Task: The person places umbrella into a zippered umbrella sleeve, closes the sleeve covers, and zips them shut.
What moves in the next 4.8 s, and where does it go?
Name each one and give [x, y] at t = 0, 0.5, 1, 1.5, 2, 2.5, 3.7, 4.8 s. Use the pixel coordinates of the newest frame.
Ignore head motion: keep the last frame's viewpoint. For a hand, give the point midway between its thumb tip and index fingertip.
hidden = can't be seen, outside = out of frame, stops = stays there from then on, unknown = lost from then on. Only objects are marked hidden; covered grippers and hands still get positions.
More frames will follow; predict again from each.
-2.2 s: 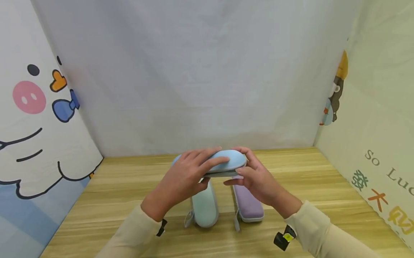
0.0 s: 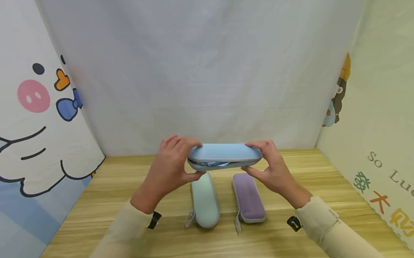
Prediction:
light blue zippered umbrella case: [224, 156] [226, 158] [220, 158] [218, 156] [216, 156] [208, 158] [213, 158] [212, 156]
left hand: [201, 159] [217, 155] [211, 155] [214, 157] [214, 160] [213, 159] [222, 158] [221, 157]
right hand: [239, 156] [231, 160] [227, 163] [226, 162] [233, 160] [235, 160] [239, 158] [230, 156]

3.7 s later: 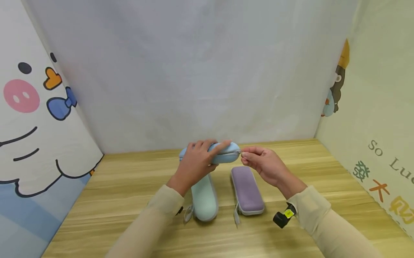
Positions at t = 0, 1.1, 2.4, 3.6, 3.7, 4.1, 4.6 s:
light blue zippered umbrella case: [210, 153] [210, 151] [222, 145] [220, 142] [220, 143] [222, 144] hidden
left hand: [220, 152] [219, 151] [208, 151] [209, 149] [210, 150] [212, 154] unknown
right hand: [237, 152] [227, 150] [243, 139] [229, 146] stops

